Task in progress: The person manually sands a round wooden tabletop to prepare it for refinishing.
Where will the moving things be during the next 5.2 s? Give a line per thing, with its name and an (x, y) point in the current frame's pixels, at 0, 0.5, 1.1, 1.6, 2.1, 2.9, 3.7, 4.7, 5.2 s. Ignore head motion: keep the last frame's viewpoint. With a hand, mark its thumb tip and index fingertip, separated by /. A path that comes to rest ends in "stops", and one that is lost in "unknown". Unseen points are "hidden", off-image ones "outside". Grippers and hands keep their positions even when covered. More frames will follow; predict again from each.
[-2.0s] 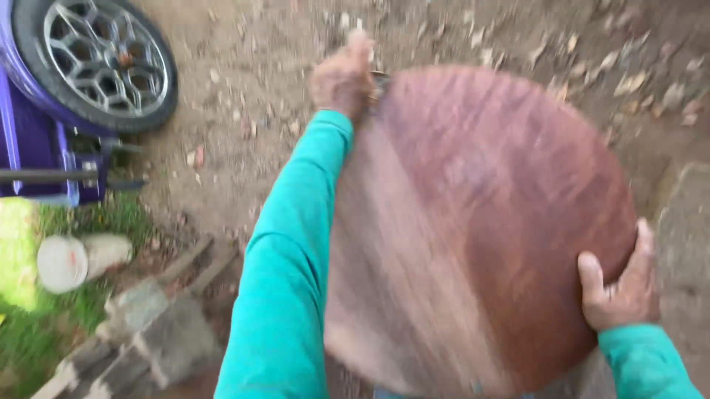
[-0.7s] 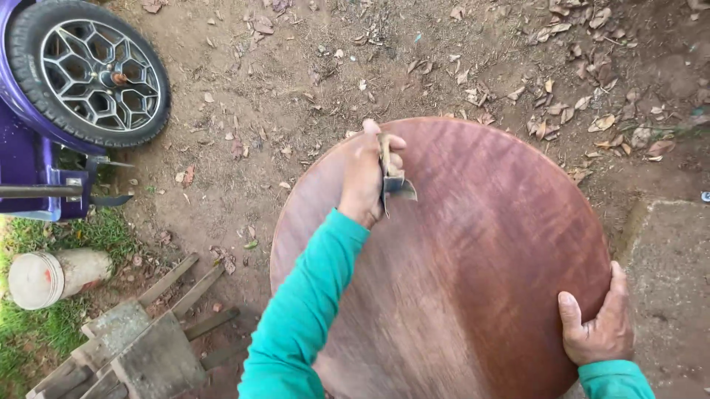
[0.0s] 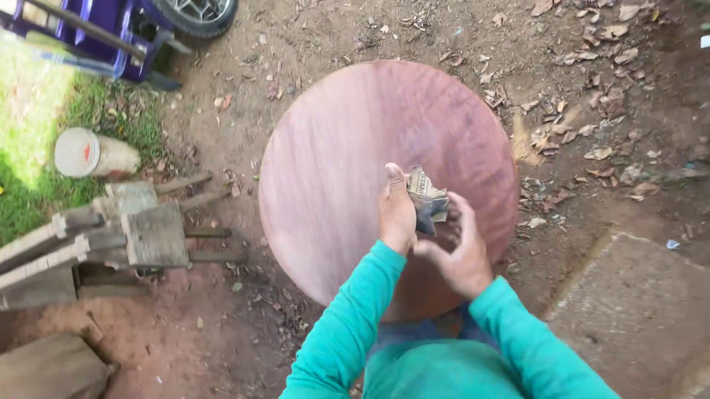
folded piece of sandpaper: (426, 202) (449, 255) hidden hidden (389, 63) hidden hidden hidden hidden
left hand: (388, 167)/(413, 178) (421, 240)/(389, 218) (435, 193)/(421, 193) (404, 110)/(397, 105) (381, 35)/(373, 35) (440, 163)/(435, 159) (421, 47)/(420, 47) (444, 139)/(447, 128) (467, 149)/(469, 133)
right hand: (423, 246)/(457, 197) (447, 251)/(442, 244) (485, 139)/(508, 108) (483, 129)/(500, 108) (480, 135)/(497, 118) (472, 149)/(485, 132) (476, 151)/(490, 133) (461, 134)/(449, 128) (518, 112)/(501, 116)

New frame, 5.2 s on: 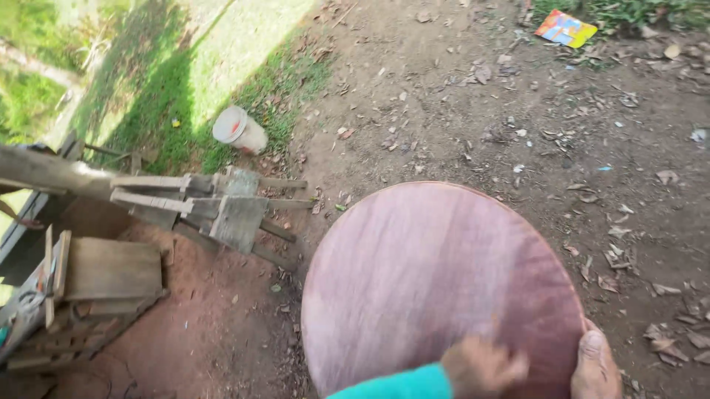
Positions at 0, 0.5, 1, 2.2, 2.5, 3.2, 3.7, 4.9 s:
left hand: (509, 342)/(520, 328) (513, 279)/(516, 268) (532, 247)/(533, 241) (572, 233)/(582, 217) (537, 368)/(544, 353) (541, 390)/(554, 374) (564, 398)/(573, 386) (590, 367)/(600, 357)
right hand: (596, 332)/(578, 317) (587, 335)/(578, 321) (579, 336)/(571, 323) (589, 338)/(565, 326) (589, 336)/(558, 320) (591, 340)/(551, 331) (578, 358)/(533, 345) (548, 380)/(524, 372)

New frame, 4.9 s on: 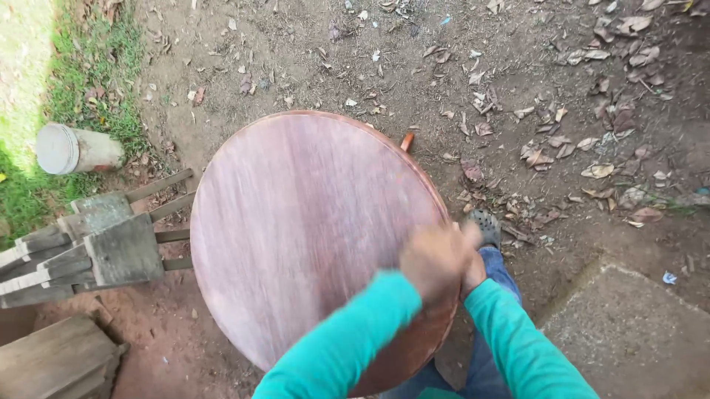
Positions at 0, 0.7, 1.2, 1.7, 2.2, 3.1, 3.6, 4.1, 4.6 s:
folded piece of sandpaper: hidden (393, 190) hidden hidden hidden hidden (369, 281) hidden hidden
left hand: (457, 224)/(462, 211) (457, 197)/(464, 170) (469, 273)/(481, 256) (465, 350)/(477, 331) (452, 346)/(460, 330) (417, 313)/(426, 301) (401, 287)/(406, 271) (382, 300)/(384, 288) (374, 353)/(379, 344)
right hand: (457, 236)/(438, 239) (465, 229)/(443, 225) (463, 273)/(436, 269) (445, 320)/(430, 311) (445, 316)/(429, 305) (462, 318)/(433, 304) (466, 275)/(467, 249) (460, 276)/(454, 256) (464, 267)/(462, 242)

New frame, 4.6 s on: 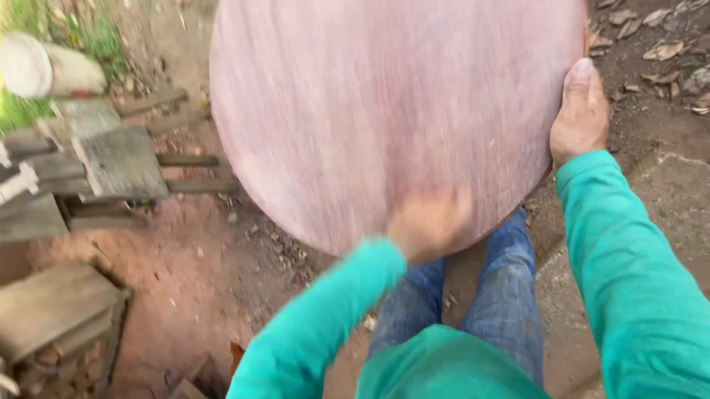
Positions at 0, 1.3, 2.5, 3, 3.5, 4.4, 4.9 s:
left hand: (450, 202)/(459, 186) (427, 247)/(438, 231) outside outside outside outside outside
right hand: (585, 60)/(565, 53) (584, 66)/(566, 56) (570, 73)/(569, 64) (569, 79)/(570, 70) (557, 94)/(562, 87) (562, 79)/(560, 70) (575, 76)/(558, 65)

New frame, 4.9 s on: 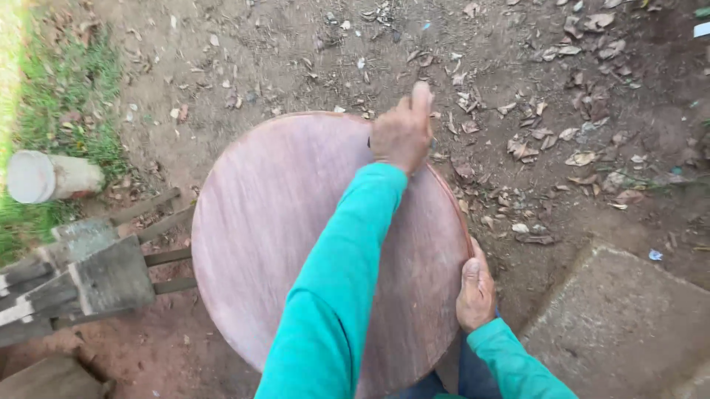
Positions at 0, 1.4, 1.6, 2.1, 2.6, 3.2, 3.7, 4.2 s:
folded piece of sandpaper: (373, 142) hidden outside outside outside outside (473, 311) (469, 321)
left hand: (431, 136)/(435, 117) (473, 349)/(483, 340) (423, 397)/(423, 380) outside outside outside (380, 307)/(354, 293) (376, 304)/(350, 291)
right hand: (471, 261)/(465, 237) (457, 340)/(444, 332) (464, 369)/(452, 356) outside outside outside (466, 309)/(469, 300) (465, 310)/(468, 304)

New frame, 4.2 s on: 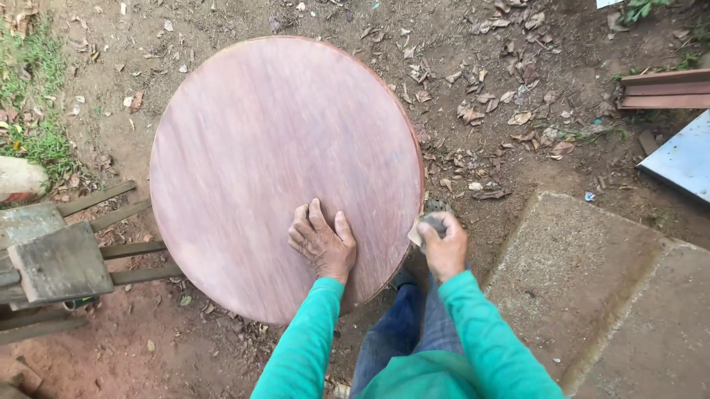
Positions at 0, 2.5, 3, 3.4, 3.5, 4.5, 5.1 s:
folded piece of sandpaper: (427, 227) hidden hidden hidden hidden (439, 142) (444, 180)

